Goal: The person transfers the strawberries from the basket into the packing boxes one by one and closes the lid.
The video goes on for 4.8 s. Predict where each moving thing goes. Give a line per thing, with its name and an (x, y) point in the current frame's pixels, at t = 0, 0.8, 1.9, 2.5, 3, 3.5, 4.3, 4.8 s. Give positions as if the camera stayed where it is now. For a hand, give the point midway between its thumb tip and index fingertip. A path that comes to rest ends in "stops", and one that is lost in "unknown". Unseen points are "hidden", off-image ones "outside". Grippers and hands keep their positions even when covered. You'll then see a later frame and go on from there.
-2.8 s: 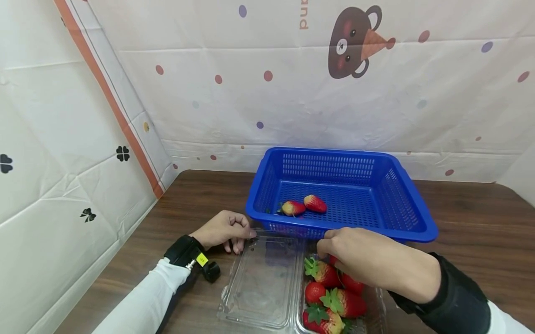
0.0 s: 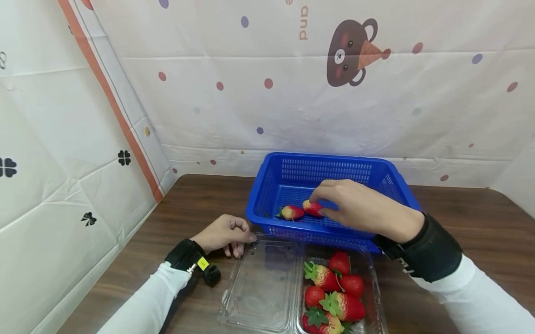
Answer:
red strawberry with yellow top: (313, 209) (313, 209) (313, 208) (311, 207) (311, 207) (321, 216) (322, 214) (319, 207)

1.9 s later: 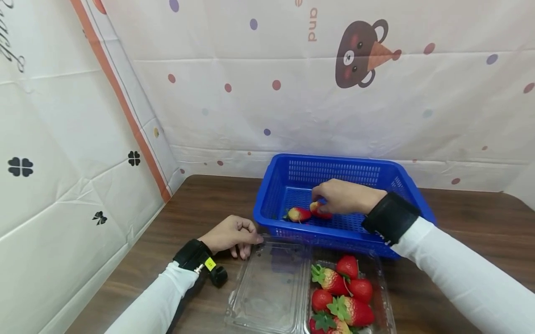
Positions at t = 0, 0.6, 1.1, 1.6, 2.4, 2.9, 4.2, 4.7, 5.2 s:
red strawberry with yellow top: (321, 211) (319, 209) (318, 209) (329, 219) (329, 217) (326, 209) (330, 195) (334, 188) (340, 188)
right hand: (317, 210) (316, 215) (315, 216) (320, 221) (321, 220) (320, 213) (325, 198) (329, 192) (336, 192)

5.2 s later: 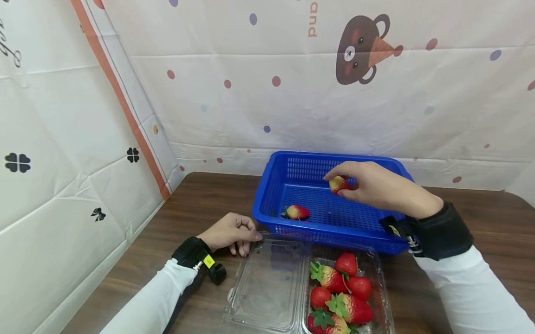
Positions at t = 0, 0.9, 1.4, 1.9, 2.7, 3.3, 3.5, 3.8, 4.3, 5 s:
red strawberry with yellow top: (339, 186) (345, 206) (354, 226) (354, 245) (336, 261) (328, 267) (328, 266) (326, 264) stops
right hand: (336, 190) (339, 213) (347, 235) (348, 255) (329, 269) (324, 273) stops

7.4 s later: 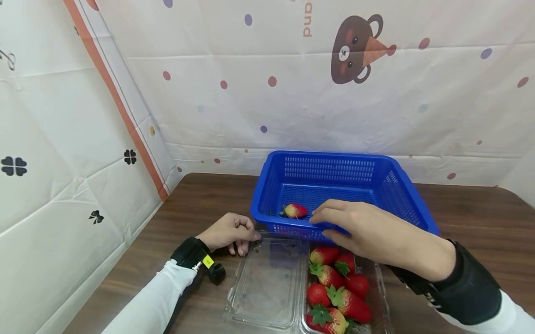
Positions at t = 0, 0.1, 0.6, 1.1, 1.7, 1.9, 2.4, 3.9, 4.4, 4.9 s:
right hand: (319, 235) (319, 233) (315, 226) (305, 219) (303, 217) (302, 217) (301, 218) (297, 225) (300, 229) (305, 228)

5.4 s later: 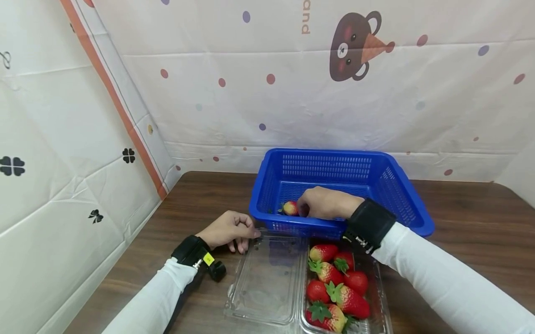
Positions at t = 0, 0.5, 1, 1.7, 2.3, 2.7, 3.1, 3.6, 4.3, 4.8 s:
small red strawberry: hidden hidden (310, 203) (313, 204) (321, 201) (326, 199) (326, 199) (328, 209) (335, 241) (338, 254)
right hand: (305, 222) (306, 218) (305, 213) (307, 209) (315, 209) (321, 205) (321, 207) (322, 218) (331, 250) (334, 264)

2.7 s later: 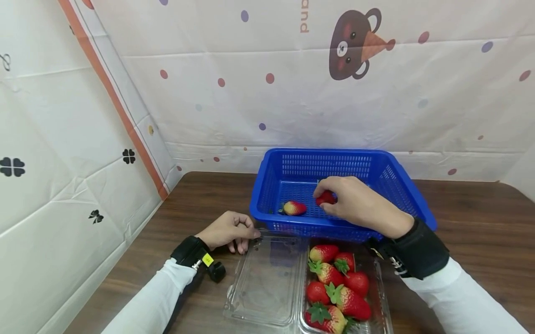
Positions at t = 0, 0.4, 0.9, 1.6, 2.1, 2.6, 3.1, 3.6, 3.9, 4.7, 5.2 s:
small red strawberry: (325, 199) (325, 199) (326, 210) (333, 241) (336, 255) (340, 257) (347, 262) (352, 264) stops
right hand: (320, 206) (320, 207) (322, 218) (330, 251) (333, 266) (337, 269) (342, 275) (346, 276) (346, 275) (346, 272) (338, 270)

